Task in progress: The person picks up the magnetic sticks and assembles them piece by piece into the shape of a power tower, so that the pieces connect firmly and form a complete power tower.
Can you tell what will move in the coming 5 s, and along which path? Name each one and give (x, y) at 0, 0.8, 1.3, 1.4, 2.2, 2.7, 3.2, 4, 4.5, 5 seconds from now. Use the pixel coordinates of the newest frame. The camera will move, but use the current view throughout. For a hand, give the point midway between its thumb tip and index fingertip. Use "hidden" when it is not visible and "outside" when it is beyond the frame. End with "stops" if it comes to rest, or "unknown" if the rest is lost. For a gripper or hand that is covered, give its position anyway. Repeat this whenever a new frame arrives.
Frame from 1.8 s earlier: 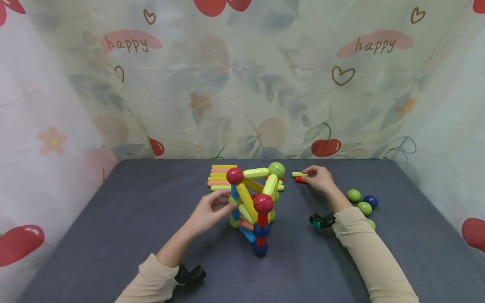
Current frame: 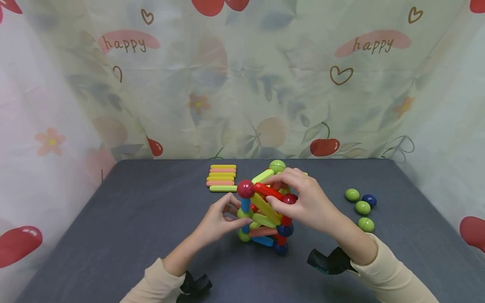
short light green magnetic stick: (297, 174) (297, 174) (297, 174) (297, 174) (297, 174) (299, 175) (288, 153) (258, 150) stops
right hand: (266, 192) (265, 195) (269, 192) (272, 190) (290, 164) (298, 174) (288, 154) (258, 153) (260, 152) (274, 174)

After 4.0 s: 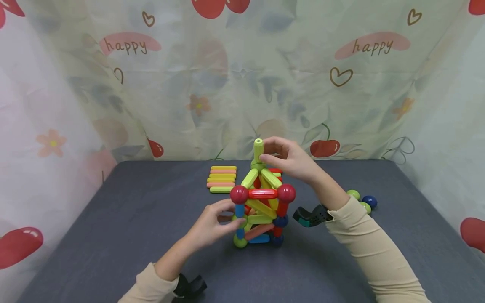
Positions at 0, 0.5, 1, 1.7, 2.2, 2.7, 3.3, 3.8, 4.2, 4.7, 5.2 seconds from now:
short light green magnetic stick: hidden hidden hidden (278, 175) (291, 176) stops
green magnetic ball: (353, 195) (353, 195) (353, 195) (353, 195) (353, 195) (353, 195) (353, 195) (351, 195) (349, 194) (291, 139) (261, 133)
right hand: (259, 154) (260, 153) (274, 175) (278, 178) (288, 179) (285, 181) (324, 170) (348, 190) (345, 189) (294, 141) (265, 135)

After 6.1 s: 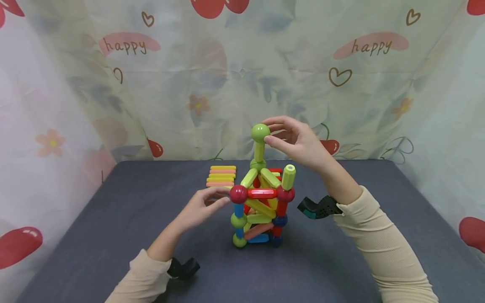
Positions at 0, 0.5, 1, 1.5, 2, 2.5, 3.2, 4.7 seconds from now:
long light green magnetic stick: (221, 190) (221, 190) (222, 194) (220, 180) (231, 156) (247, 160) (250, 163) (250, 163)
left hand: (233, 196) (219, 191) (220, 195) (218, 188) (234, 166) (246, 171) (249, 170) (221, 189)

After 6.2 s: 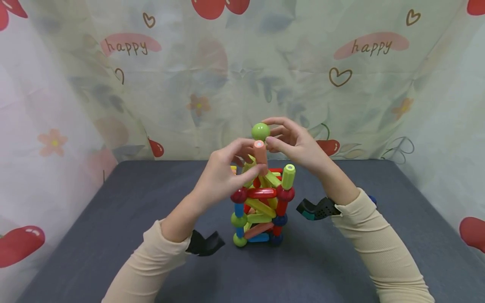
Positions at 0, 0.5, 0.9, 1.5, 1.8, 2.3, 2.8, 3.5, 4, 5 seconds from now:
long pink magnetic stick: (261, 157) (276, 157) (276, 161) (277, 160) (276, 160) stops
green magnetic ball: hidden hidden hidden hidden hidden hidden hidden (365, 225) (339, 177) (293, 157)
left hand: (261, 158) (272, 160) (271, 163) (273, 163) (269, 160) (244, 176) (242, 190) stops
right hand: (264, 134) (265, 134) (264, 134) (265, 134) (265, 133) (265, 134) (301, 151) (356, 217) (336, 178) (293, 157)

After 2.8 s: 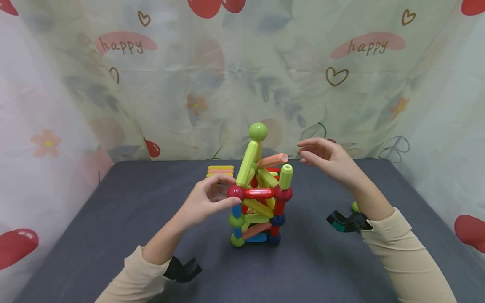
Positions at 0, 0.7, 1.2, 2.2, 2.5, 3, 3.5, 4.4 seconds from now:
magnetic stick tower: (258, 200) (258, 200) (258, 200) (258, 200) (258, 200) (256, 197) (247, 194) (239, 197)
short light green magnetic stick: (259, 152) (259, 152) (259, 152) (259, 152) (259, 152) (241, 157) (222, 162) (213, 168)
short light green magnetic stick: (286, 177) (286, 176) (286, 176) (286, 177) (286, 177) (281, 170) (267, 157) (256, 156)
green magnetic ball: (258, 132) (258, 132) (258, 132) (258, 132) (258, 132) (242, 133) (221, 142) (211, 148)
long light green magnetic stick: (247, 163) (247, 163) (247, 163) (247, 163) (247, 163) (239, 166) (237, 173) (231, 177)
long pink magnetic stick: (273, 160) (273, 161) (273, 160) (270, 161) (270, 161) (261, 158) (250, 154) (239, 156)
green magnetic ball: hidden (362, 224) (336, 177) (291, 157) (290, 157) (284, 150) (269, 137) (256, 136)
left hand: (239, 190) (238, 192) (238, 192) (238, 192) (239, 197) (238, 202) (244, 209) (225, 195)
right hand: (299, 150) (353, 216) (333, 177) (290, 157) (290, 157) (283, 148) (267, 134) (262, 137)

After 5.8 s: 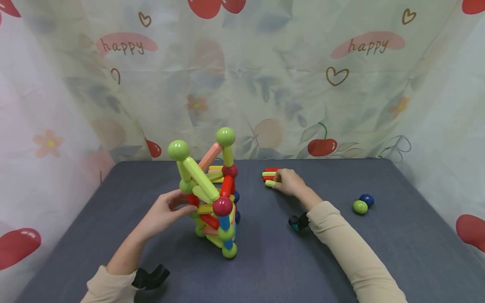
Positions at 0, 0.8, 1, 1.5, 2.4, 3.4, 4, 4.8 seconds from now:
magnetic stick tower: (212, 197) (243, 195) (244, 195) (245, 195) (245, 195) (259, 194) (275, 195) (280, 195)
short light green magnetic stick: (183, 170) (221, 167) (223, 167) (223, 167) (224, 167) (236, 169) (260, 185) (270, 188)
short light green magnetic stick: (228, 157) (261, 153) (263, 152) (263, 152) (264, 152) (273, 150) hidden hidden
green magnetic ball: (179, 150) (219, 147) (221, 147) (221, 146) (222, 146) (235, 148) (261, 165) (273, 167)
long light green magnetic stick: (201, 178) (241, 174) (244, 174) (243, 173) (244, 173) (258, 174) (284, 176) (292, 176)
long pink magnetic stick: (210, 157) (246, 152) (248, 152) (248, 151) (249, 152) (259, 152) (264, 149) (264, 153)
green magnetic ball: (225, 136) (262, 133) (263, 133) (264, 133) (263, 133) (273, 132) (265, 133) (263, 135)
short light green magnetic stick: (274, 184) (261, 183) (265, 184) (267, 183) (267, 184) (282, 182) (303, 171) (307, 166)
green magnetic ball: (360, 207) (360, 207) (360, 207) (360, 207) hidden (283, 161) (305, 150) (313, 146)
left hand: (200, 200) (230, 198) (232, 197) (232, 197) (232, 197) (243, 200) (263, 212) (266, 222)
right hand: (273, 182) (261, 184) (263, 185) (290, 177) unknown

